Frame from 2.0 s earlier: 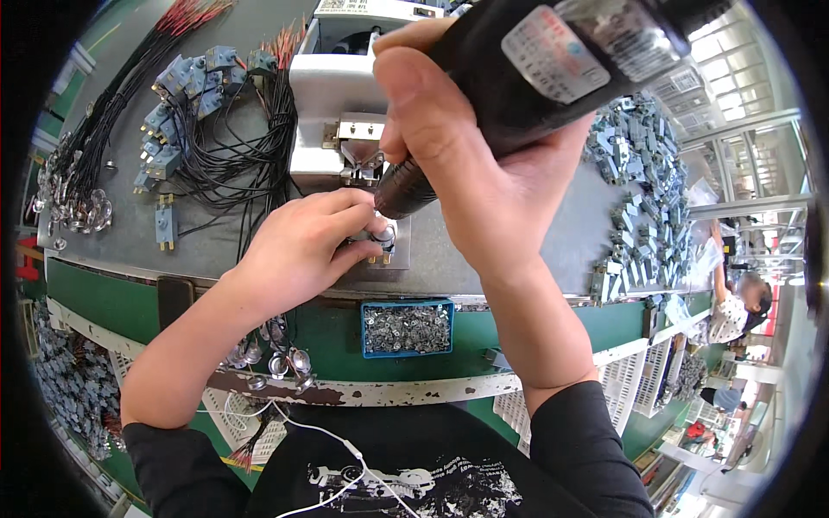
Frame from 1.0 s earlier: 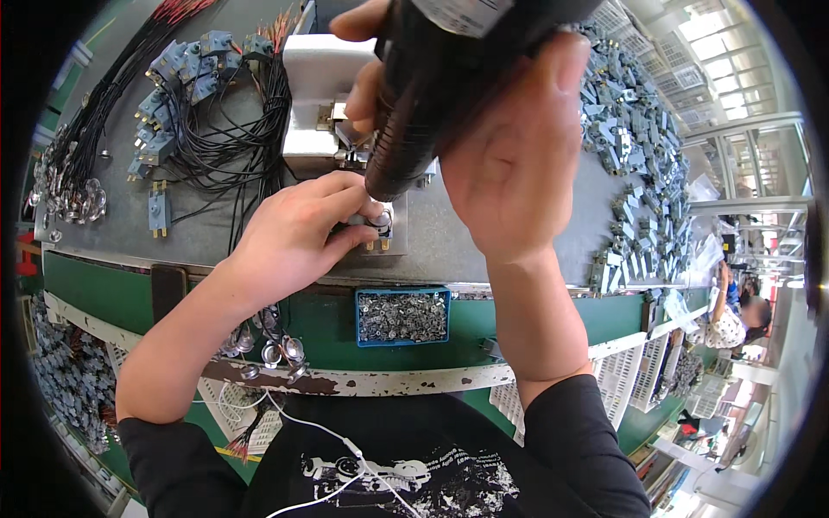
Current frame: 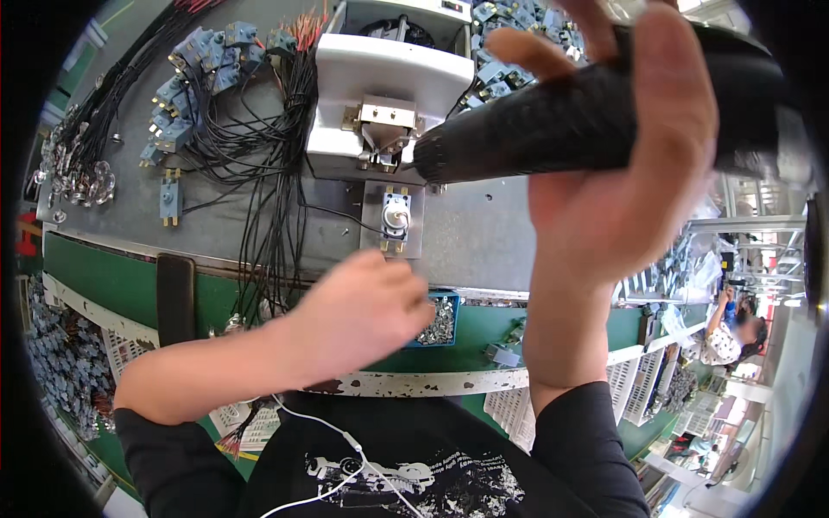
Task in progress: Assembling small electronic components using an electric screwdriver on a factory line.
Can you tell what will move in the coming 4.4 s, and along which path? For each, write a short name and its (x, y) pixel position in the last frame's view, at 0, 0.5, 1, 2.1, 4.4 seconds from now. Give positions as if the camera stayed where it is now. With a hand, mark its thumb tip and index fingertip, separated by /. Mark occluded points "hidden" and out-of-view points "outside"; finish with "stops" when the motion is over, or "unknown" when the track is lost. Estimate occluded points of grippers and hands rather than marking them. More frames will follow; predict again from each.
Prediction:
black electric screwdriver: (602, 119) (477, 22) hidden (592, 139) (553, 62)
left hand: (395, 321)/(404, 311) (397, 342)/(405, 334) (401, 351)/(412, 344) (392, 239)/(393, 207) (337, 240)/(334, 231)
right hand: (514, 92)/(573, 42) outside unknown

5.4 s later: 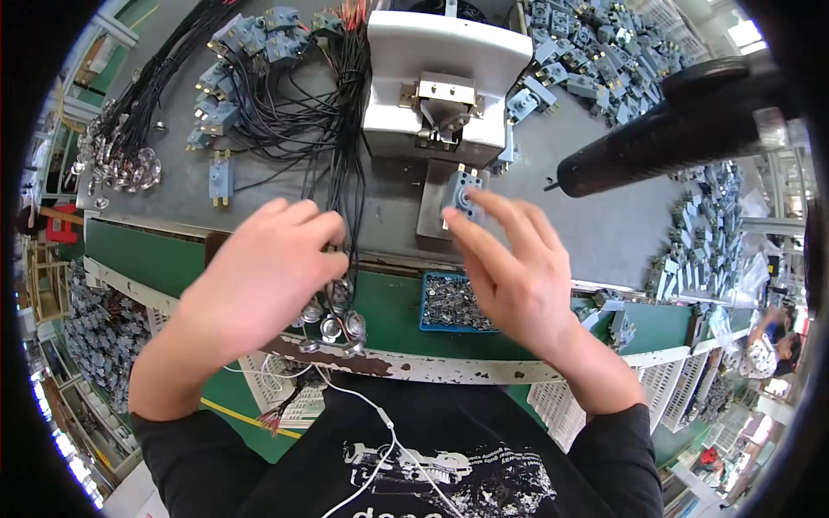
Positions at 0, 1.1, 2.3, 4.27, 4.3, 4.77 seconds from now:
round metal capsule with black lead: hidden (375, 334) (434, 315) (461, 252) (462, 253) (441, 232)
left hand: (307, 276)/(323, 274) (291, 266)/(299, 264) (328, 286)/(364, 259) (413, 288)/(439, 261) (413, 288)/(438, 260) (420, 267)/(438, 238)
right hand: (473, 248)/(450, 219) (336, 276)/(368, 287) (412, 317)/(398, 253) (477, 244)/(484, 179) (474, 239)/(478, 178) (496, 221)/(497, 186)

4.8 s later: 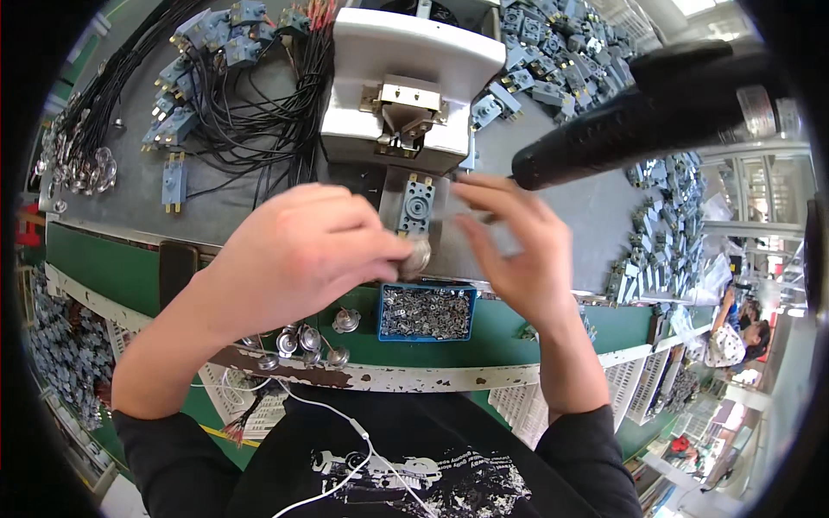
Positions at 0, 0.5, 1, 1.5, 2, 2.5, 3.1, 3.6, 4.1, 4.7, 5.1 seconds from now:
black electric screwdriver: (667, 114) (609, 78) (603, 23) (532, 4) (611, 79) (576, 76) (643, 100) outside (669, 127) (673, 173) (653, 168)
round metal capsule with black lead: (413, 254) (430, 209) (427, 206) (423, 208) (428, 207) (425, 208) (425, 205) (430, 209) (430, 209) (430, 209) (428, 216)
left hand: (381, 278)/(399, 249) (398, 223)/(406, 207) (403, 227)/(409, 210) (403, 224)/(409, 209) (403, 222)/(409, 207) (400, 224)/(404, 208) (404, 224)/(416, 197) (398, 325)/(403, 318) (396, 344)/(413, 337) (407, 231)/(402, 224) (413, 232)/(413, 204)
right hand: (459, 229)/(461, 194) (599, 1)/(623, 0) outside outside (479, 28)/outside (473, 72)/(511, 31) (432, 82)/outside outside (638, 72)/(628, 28) (635, 125)/(617, 91) (598, 109)/(713, 82)

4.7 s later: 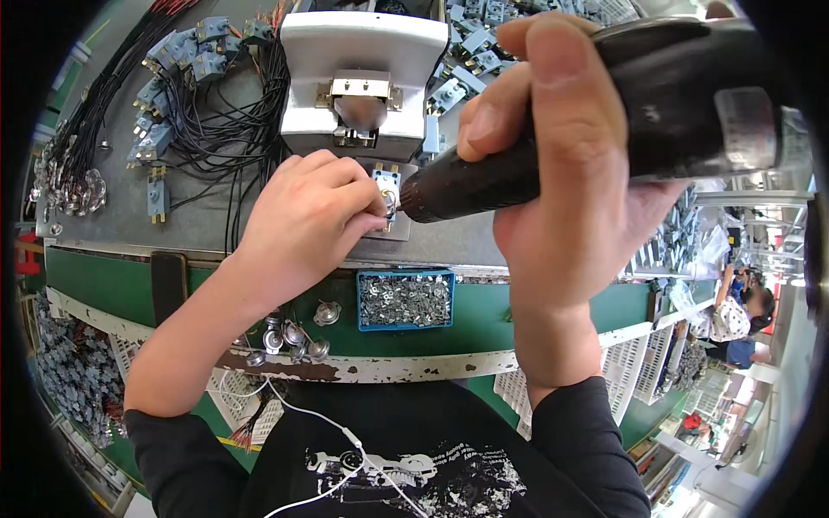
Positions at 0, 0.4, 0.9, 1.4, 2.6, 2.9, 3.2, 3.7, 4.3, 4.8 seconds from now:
black electric screwdriver: (622, 123) (602, 122) (572, 112) (571, 117) (549, 36) stops
blue switch housing: (385, 197) (386, 203) (385, 203) (384, 200) (217, 40) hidden hidden hidden hidden hidden
blue switch housing: hidden hidden hidden hidden (519, 303) (479, 266) (384, 201) stops
round metal capsule with black lead: hidden hidden hidden hidden hidden hidden (342, 376) (354, 351) (389, 227) (414, 224)
square metal fixture block: (387, 207) (387, 207) (387, 207) (387, 207) (387, 207) (387, 207) (387, 207) (369, 204) (385, 201) (385, 201)
left hand: (373, 220)/(367, 214) (380, 221)/(376, 194) (378, 228)/(383, 187) (379, 222)/(385, 184) (180, 51)/(192, 21) (261, 221)/(271, 194) (289, 292)/(299, 279) (326, 302)/(339, 277) (346, 243)/(359, 226) (348, 241)/(350, 227)
right hand: (539, 65)/(530, 41) (501, 60)/(658, 22) (485, 64)/(536, 47) (450, 103)/(468, 64) (531, 316)/(516, 296) (483, 282)/(478, 232) (386, 230)/(374, 187) (393, 226)/(366, 174) (420, 251)/(397, 213) (424, 218)/(402, 202)

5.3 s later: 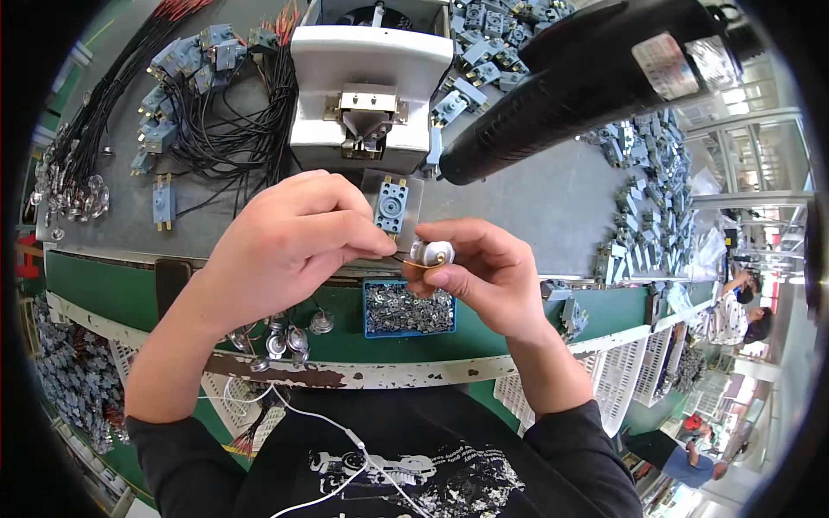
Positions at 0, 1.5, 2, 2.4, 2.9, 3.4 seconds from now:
black electric screwdriver: (596, 80) (641, 117) (589, 26) outside (570, 64) (521, 72)
round metal capsule with black lead: (438, 255) (400, 207) (394, 202) (392, 204) stops
left hand: (355, 252)/(380, 250) (385, 231)/(383, 210) (387, 230)/(380, 205) (386, 236)/(384, 210) (382, 230)/(381, 207) (379, 231)/(378, 208)
right hand: (426, 276)/(414, 231) (535, 8)/outside outside outside (486, 24)/outside (406, 62)/(418, 55)

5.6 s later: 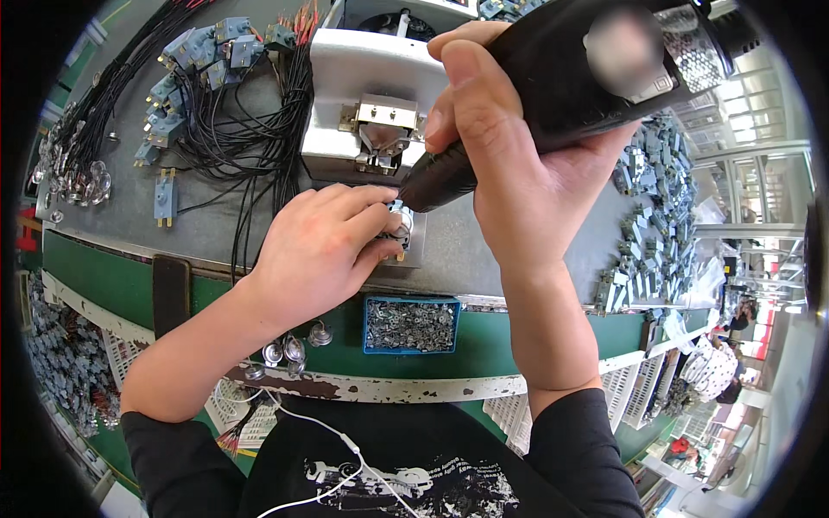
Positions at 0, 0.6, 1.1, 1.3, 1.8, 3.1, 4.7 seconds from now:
black electric screwdriver: (557, 91) (528, 90) (623, 54) (524, 10) (585, 30) (619, 191) (613, 217)
blue switch housing: (399, 229) (399, 229) (399, 229) (399, 229) (399, 229) (399, 229) (392, 252)
round metal capsule with black lead: (400, 224) (397, 229) (396, 225) (396, 225) (396, 225) (396, 225) (389, 256)
left hand: (389, 250)/(385, 230) (389, 247)/(386, 226) (378, 334)/(383, 327) (380, 339)/(379, 331) (395, 349)/(404, 335) (386, 249)/(379, 238) (382, 269)/(403, 231)
right hand: (456, 48)/(464, 15) (464, 72)/(465, 41) outside outside (492, 59)/outside (586, 135)/(546, 88) (714, 201)/(639, 45)

